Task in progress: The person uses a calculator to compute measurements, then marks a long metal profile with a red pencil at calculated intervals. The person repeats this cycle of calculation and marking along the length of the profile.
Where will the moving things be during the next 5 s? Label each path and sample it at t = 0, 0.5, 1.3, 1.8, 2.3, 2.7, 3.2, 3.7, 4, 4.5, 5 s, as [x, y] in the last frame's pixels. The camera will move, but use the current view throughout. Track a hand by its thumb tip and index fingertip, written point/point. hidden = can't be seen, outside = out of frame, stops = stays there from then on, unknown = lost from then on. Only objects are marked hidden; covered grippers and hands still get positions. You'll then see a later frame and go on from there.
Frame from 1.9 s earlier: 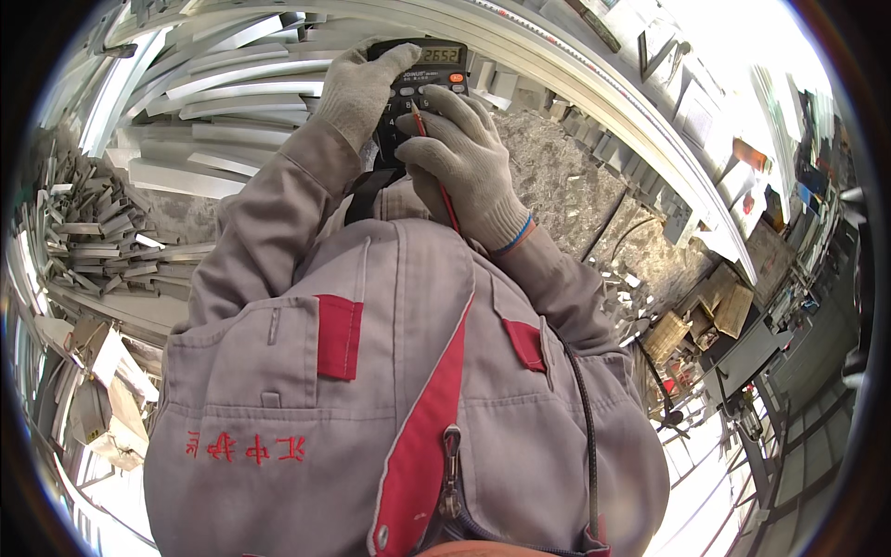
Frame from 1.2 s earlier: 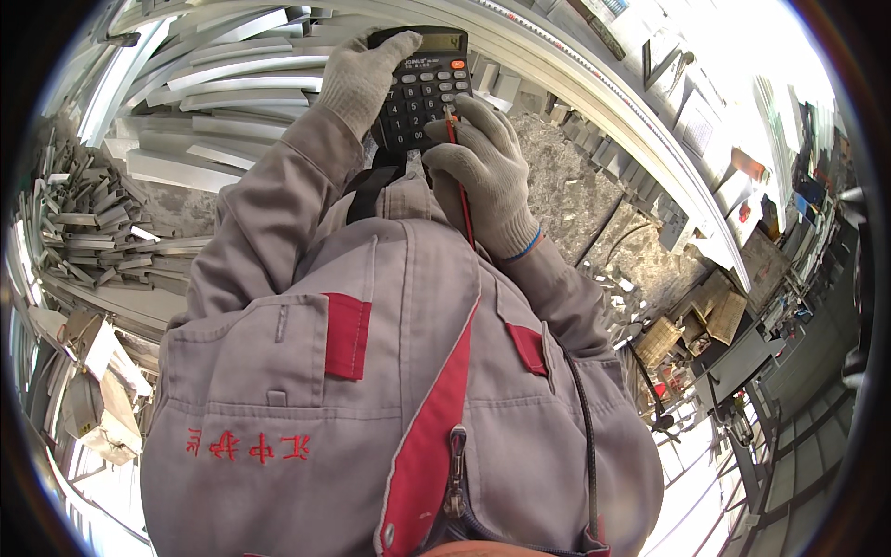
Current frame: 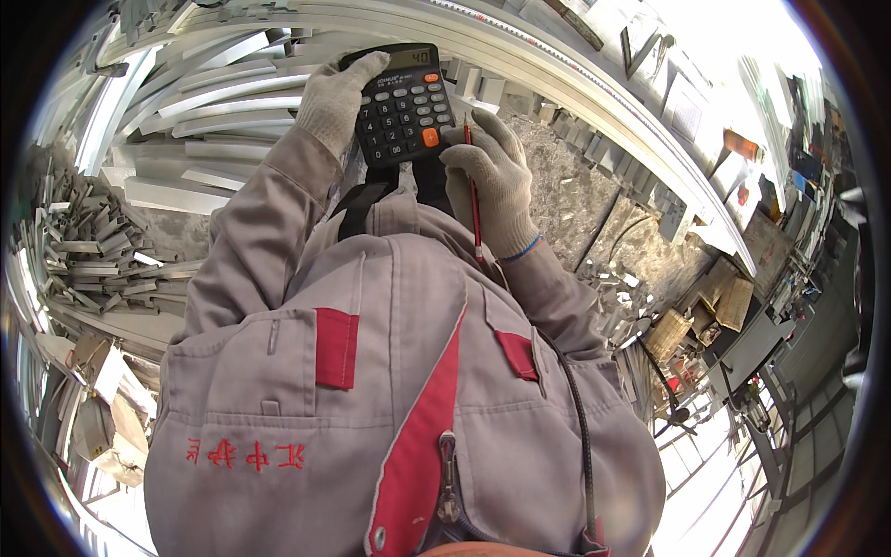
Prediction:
black desktop calculator: [400, 104] [419, 105] [459, 96] [471, 90] [478, 92] [477, 90] [481, 94] [485, 94] [487, 94] [483, 99] [481, 106]
red pencil: [472, 189] [572, 164] [635, 100] [619, 74] [615, 68] [616, 67] [613, 65] [588, 45] [572, 36] stops
left hand: [382, 56]/[382, 59] [409, 55]/[404, 57] [456, 48]/[435, 55] [463, 45]/[463, 49] [471, 48]/[469, 52] [475, 49]/[472, 52] [475, 51]/[474, 57] [479, 51]/[475, 55] [481, 52]/[480, 55] [479, 58]/[476, 60] [479, 68]/[477, 70]
right hand: [461, 161]/[453, 157] [540, 121]/[540, 93] [604, 75]/[597, 72] [590, 56]/[581, 56] [587, 55]/[577, 57] [591, 55]/[580, 58] [590, 55]/[578, 55] [558, 35]/[550, 42] [544, 29]/[538, 38] stops

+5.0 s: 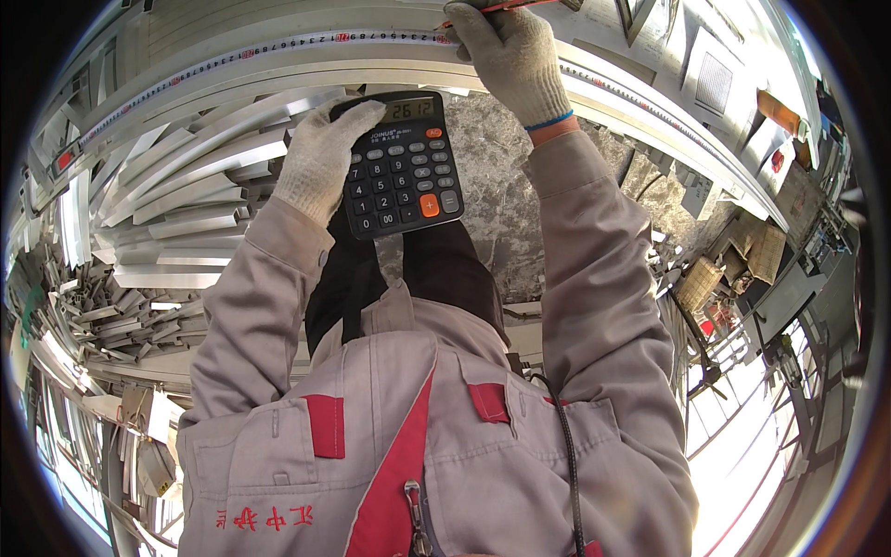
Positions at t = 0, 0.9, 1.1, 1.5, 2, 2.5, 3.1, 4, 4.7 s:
black desktop calculator: [398, 163] [392, 167] [390, 166] [376, 171] [370, 174] [362, 173] [306, 188] [307, 232] [333, 222]
red pencil: [508, 7] [519, 6] [519, 6] [530, 22] [505, 37] [516, 27] [561, 216] [442, 359] [431, 365]
left hand: [379, 108]/[383, 104] [370, 111]/[375, 109] [367, 113]/[371, 110] [351, 115]/[355, 113] [342, 119]/[348, 115] [333, 119]/[335, 112] [262, 137]/[271, 130] [238, 154]/[256, 135] [267, 144]/[296, 130]
right hand: [456, 6]/[455, 21] [456, 10]/[457, 18] [457, 11]/[458, 18] [456, 8]/[451, 9] [434, 20]/[438, 16] [441, 16]/[443, 11] [489, 148]/[468, 126] [408, 304]/[378, 340] [406, 331]/[373, 361]

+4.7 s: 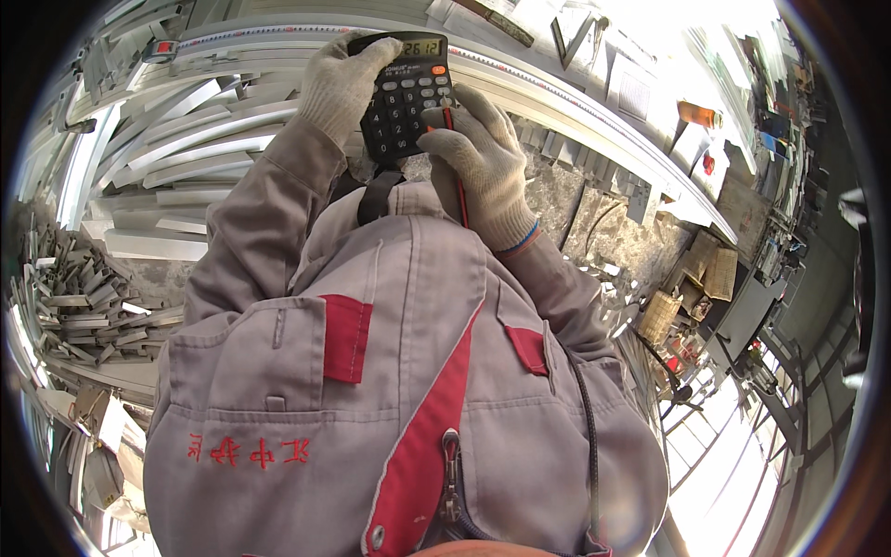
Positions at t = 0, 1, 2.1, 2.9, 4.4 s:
black desktop calculator: [404, 96] [399, 83] [387, 119] [448, 133] [434, 110]
red pencil: [455, 168] [447, 153] [526, 198] [601, 122] [561, 75]
left hand: [396, 42]/[403, 47] [391, 31]/[392, 35] [385, 73]/[379, 72] [440, 90]/[435, 89] [433, 71]/[430, 74]
right hand: [438, 155]/[426, 145] [426, 145]/[417, 137] [501, 156]/[496, 133] [577, 105]/[575, 99] [534, 68]/[526, 68]

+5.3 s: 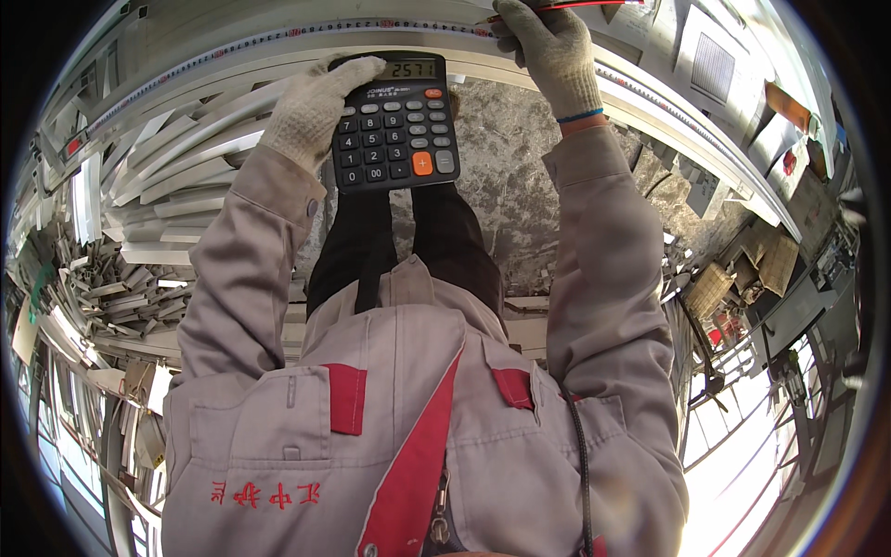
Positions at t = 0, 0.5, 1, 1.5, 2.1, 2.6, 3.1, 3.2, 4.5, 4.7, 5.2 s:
black desktop calculator: [393, 121] [399, 116] [401, 117] [400, 119] [398, 128] [400, 129] [400, 131] [399, 131] [382, 140] stops
red pencil: [560, 6] [561, 9] [563, 8] [539, 0] outside outside outside outside [530, 9] [523, 25] [520, 22]
left hand: [375, 63]/[382, 66] [381, 58]/[390, 62] [383, 56]/[392, 60] [385, 61]/[391, 66] [387, 68]/[397, 68] [390, 70]/[397, 74] [391, 73]/[398, 78] [391, 73]/[398, 78] [366, 84]/[374, 86] [366, 86]/[376, 86] [363, 91]/[372, 89]
right hand: [506, 2]/[498, 11] [505, 3]/[497, 14] [506, 4]/[498, 13] outside/[473, 11] outside/[441, 9] outside/[447, 7] outside/[445, 8] outside/[445, 8] [460, 1]/[459, 1] [452, 11]/[456, 10] [455, 11]/[459, 9]

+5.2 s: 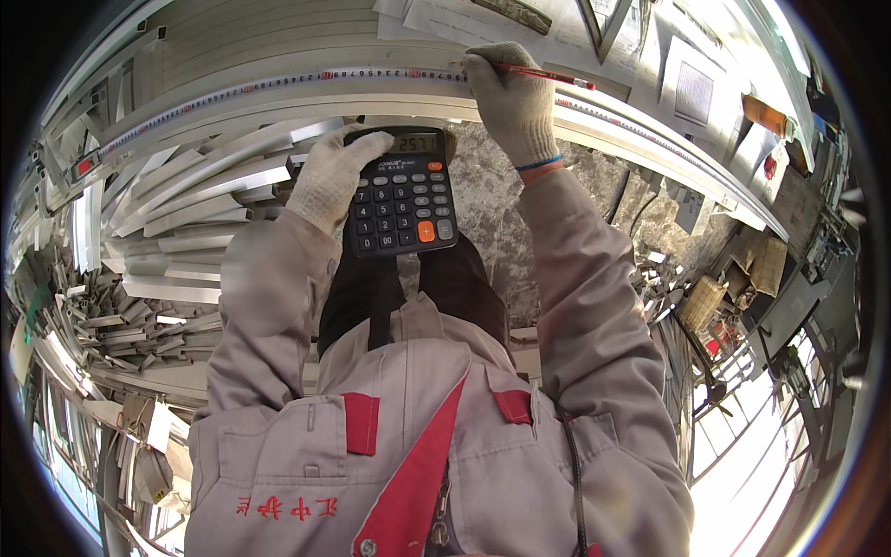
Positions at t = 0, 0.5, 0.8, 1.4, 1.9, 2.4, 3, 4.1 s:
black desktop calculator: [400, 191] [394, 186] [396, 185] [413, 182] [425, 177] [424, 176] [409, 171] [428, 193]
red pencil: [526, 71] [540, 181] [523, 250] [476, 271] [460, 273] [442, 272] [504, 276] [539, 292]
left hand: [385, 137]/[389, 134] [376, 130]/[381, 128] [376, 129]/[381, 125] [399, 123]/[402, 115] [410, 114]/[415, 112] [414, 112]/[417, 110] [384, 114]/[387, 109] [412, 138]/[414, 132]
right hand: [468, 61]/[471, 58] [494, 140]/[483, 125] [483, 210]/[477, 200] [464, 237]/[448, 236] [440, 260]/[422, 257] [429, 259]/[407, 254] [480, 240]/[469, 242] [518, 250]/[513, 254]

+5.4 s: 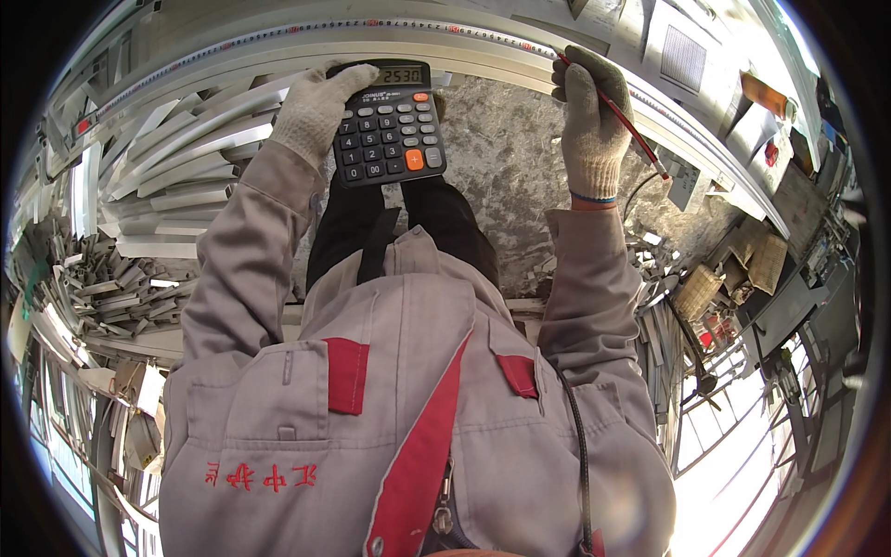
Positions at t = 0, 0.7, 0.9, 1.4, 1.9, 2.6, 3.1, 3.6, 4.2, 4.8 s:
black desktop calculator: [386, 123] [388, 119] [388, 117] [389, 114] [388, 118] [385, 121] [383, 126] [380, 128] [368, 136] [370, 142]
red pencil: [613, 111] [608, 67] [610, 52] [576, 28] outside outside [501, 1] [503, 4] [526, 32] [503, 33]
left hand: [370, 70]/[375, 73] [377, 66]/[380, 63] [375, 65]/[380, 63] [377, 61]/[380, 62] [375, 67]/[379, 65] [374, 71]/[376, 71] [372, 75]/[373, 76] [369, 80]/[370, 81] [354, 88]/[358, 88] [358, 96]/[358, 94]
right hand: [576, 68]/[569, 55] [561, 45]/[554, 43] [563, 34]/[553, 34] [532, 19]/[524, 20] [459, 0]/[456, 12] [451, 5]/[452, 11] [451, 6]/[452, 11] [452, 6]/[451, 9] [468, 17]/[469, 11] [451, 21]/[456, 15]

